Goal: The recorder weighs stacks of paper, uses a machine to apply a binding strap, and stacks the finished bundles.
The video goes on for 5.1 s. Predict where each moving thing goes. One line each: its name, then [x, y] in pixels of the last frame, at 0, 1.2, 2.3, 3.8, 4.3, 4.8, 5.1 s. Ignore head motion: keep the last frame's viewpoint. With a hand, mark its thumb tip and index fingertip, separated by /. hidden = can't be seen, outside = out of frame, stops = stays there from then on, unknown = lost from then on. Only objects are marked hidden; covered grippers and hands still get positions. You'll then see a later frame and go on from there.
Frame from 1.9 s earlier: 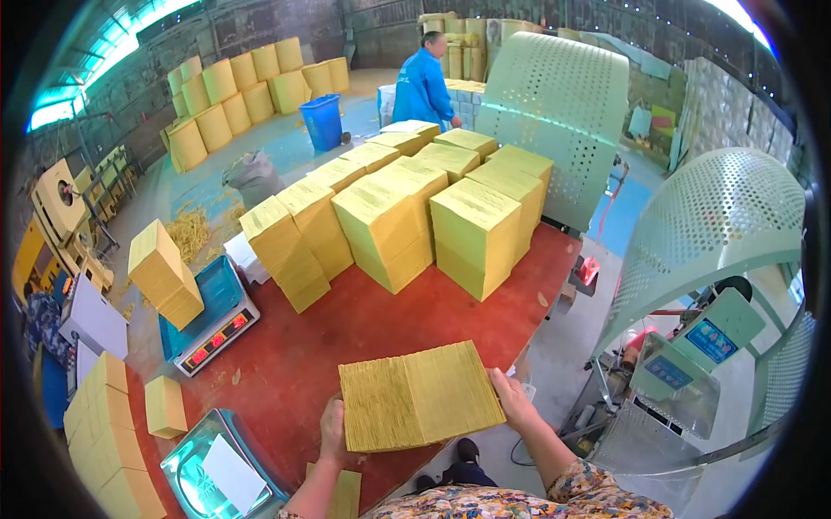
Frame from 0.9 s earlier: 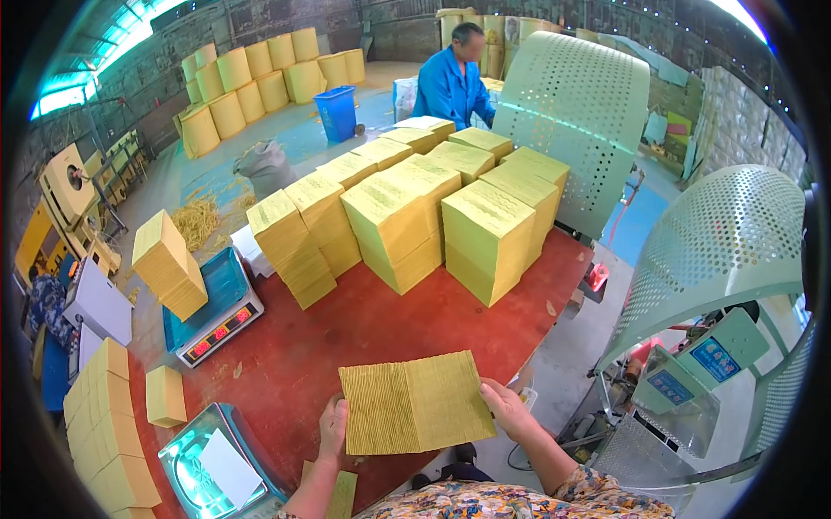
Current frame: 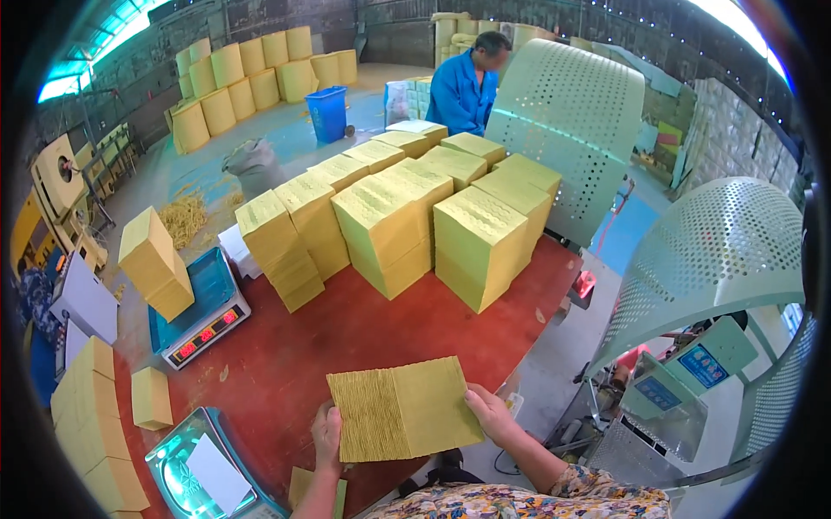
yellow paper stack: [404, 411] [403, 417] [400, 411] [380, 375] [373, 373] [485, 442] [568, 508]
left hand: [333, 411]/[344, 407] [332, 418]/[340, 411] [313, 401]/[331, 401] [331, 419]/[318, 406] [327, 411]/[324, 399] [415, 451]/[421, 435] [535, 481]/[541, 479]
right hand: [468, 394]/[459, 388] [467, 399]/[459, 392] [477, 383]/[459, 383] [455, 340]/[436, 329] [439, 333]/[420, 332] [561, 438]/[543, 431] outside/[599, 513]

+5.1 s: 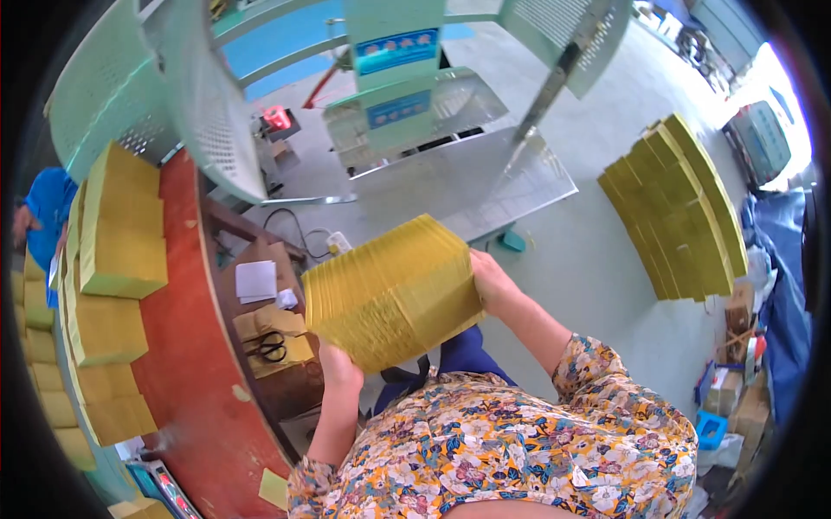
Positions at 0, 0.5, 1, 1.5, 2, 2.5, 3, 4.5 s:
yellow paper stack: [392, 293] [491, 200] [494, 191] [493, 165] [473, 134] [475, 127] [476, 125] [479, 182]
left hand: [322, 318]/[337, 302] [439, 198]/[452, 198] [428, 195]/[437, 199] [440, 170]/[448, 167] [435, 128]/[430, 132] [449, 128]/[430, 129] [451, 123]/[435, 125] [439, 208]/[435, 209]
right hand: [460, 249]/[441, 257] [525, 165]/[521, 185] [543, 167]/[528, 166] [535, 139]/[517, 136] [511, 111]/[498, 115] [511, 111]/[498, 106] [511, 109]/[495, 112] [513, 157]/[508, 155]

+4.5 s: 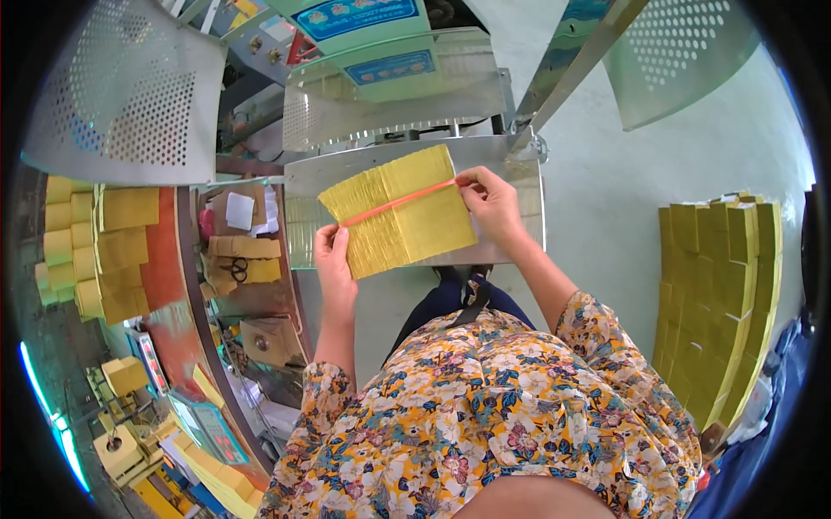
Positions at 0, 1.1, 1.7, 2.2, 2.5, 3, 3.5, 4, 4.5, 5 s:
yellow paper stack: [399, 211] [399, 210] [398, 205] [387, 196] [460, 249] [632, 376] [711, 318] [756, 254] [759, 237] [757, 238]
left hand: [341, 230]/[340, 226] [316, 218]/[336, 192] [382, 211]/[360, 163] [357, 213]/[366, 204] [452, 224]/[459, 216] [646, 343]/[638, 330] [715, 270]/[701, 275] [760, 213]/[747, 218] [759, 202]/[745, 206] [757, 209]/[744, 209]
right hand: [463, 189]/[460, 182] [494, 185]/[480, 162] [429, 207]/[425, 168] [467, 174]/[457, 160] [545, 258]/[532, 236] [628, 380]/[617, 364] [707, 339]/[693, 324] [749, 281]/[742, 267] [753, 264]/[743, 256] [751, 266]/[736, 266]

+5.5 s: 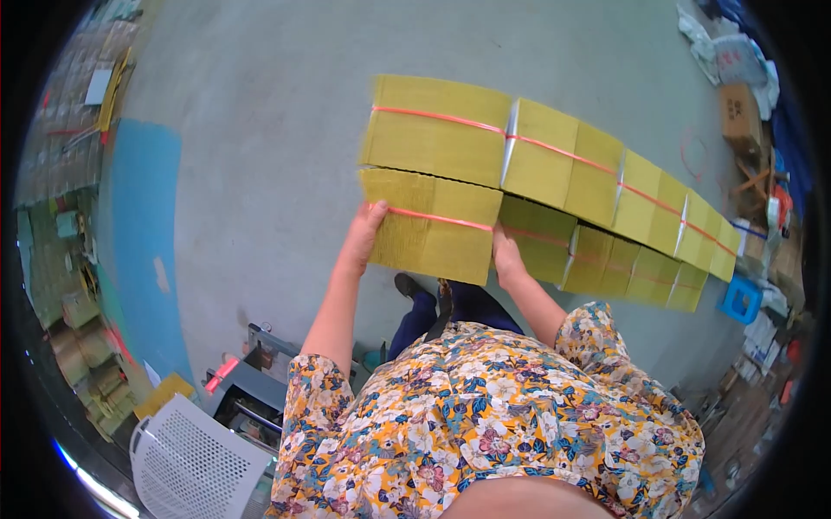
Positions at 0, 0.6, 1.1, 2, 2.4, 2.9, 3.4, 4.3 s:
yellow paper stack: [432, 226] [406, 262] hidden hidden hidden hidden hidden hidden
left hand: [381, 201]/[383, 195] [359, 367]/[332, 364] [429, 476]/[428, 476] [445, 507]/[450, 502] outside outside outside outside
right hand: [496, 218]/[483, 220] [412, 309]/[415, 301] [390, 395]/[392, 389] [411, 504]/[414, 500] outside outside outside outside

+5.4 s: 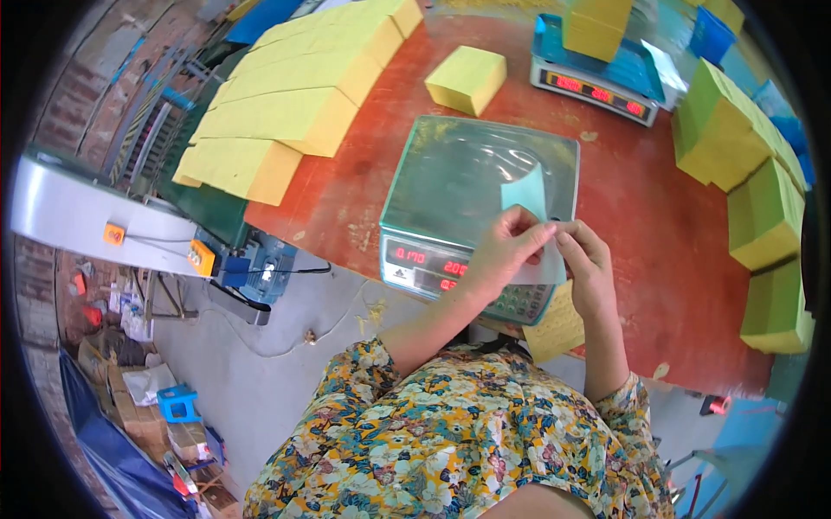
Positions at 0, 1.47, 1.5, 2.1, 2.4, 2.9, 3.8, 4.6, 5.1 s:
yellow paper stack: [776, 309] [776, 309] [776, 309] [776, 309] [776, 309] [776, 309] [771, 308] [720, 335] [624, 498]
white paper sheet: [526, 208] [675, 303] [684, 312] [801, 277] [793, 283] [793, 289] [785, 291] [758, 294] hidden
white paper sheet: [540, 253] [677, 335] [680, 337] [706, 342] [707, 345] [707, 346] [739, 339] [674, 382] [579, 516]
left hand: [551, 228]/[543, 236] [664, 293]/[658, 294] [677, 299]/[671, 298] [801, 264]/[800, 265] [793, 267]/[791, 270] [793, 275]/[791, 279] [799, 290]/[796, 273] [764, 305]/[766, 285] [674, 498]/[671, 499]
right hand: [561, 236]/[551, 236] [684, 349]/[681, 354] [688, 350]/[687, 354] [711, 352]/[712, 352] [710, 354]/[711, 354] [710, 354]/[712, 355] [744, 352]/[748, 346] [676, 387]/[682, 379] outside/[587, 518]

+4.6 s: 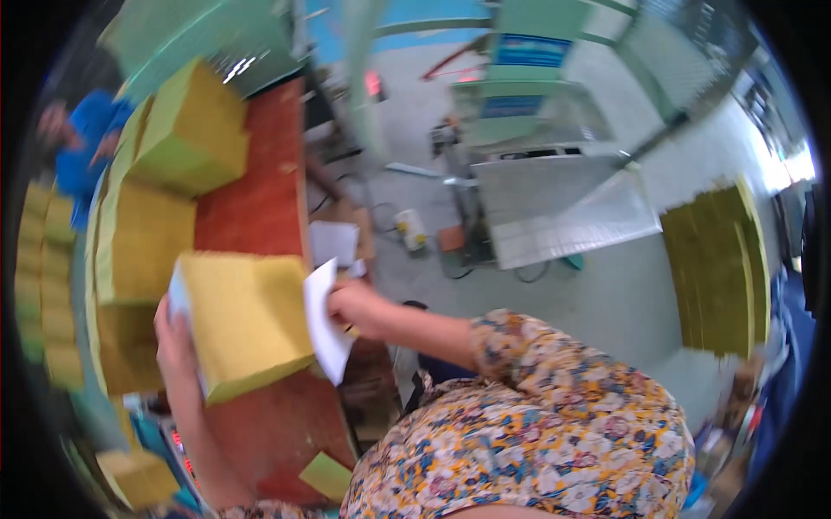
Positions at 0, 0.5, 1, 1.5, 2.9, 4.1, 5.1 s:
yellow paper stack: [244, 322] [478, 282] [607, 230] [591, 234] [612, 225] [596, 235] [606, 166]
white paper sheet: [326, 320] [542, 284] [630, 247] [650, 227] [641, 212] hidden hidden
left hand: [175, 315]/[167, 297] [449, 191]/[459, 170] [635, 147]/[632, 139] [535, 228]/[530, 221] unknown
right hand: [329, 311]/[318, 305] [552, 282]/[542, 265] [636, 243]/[631, 233] [641, 220]/[643, 225] [649, 212]/[632, 208] [648, 216]/[636, 212] [639, 173]/[636, 164]

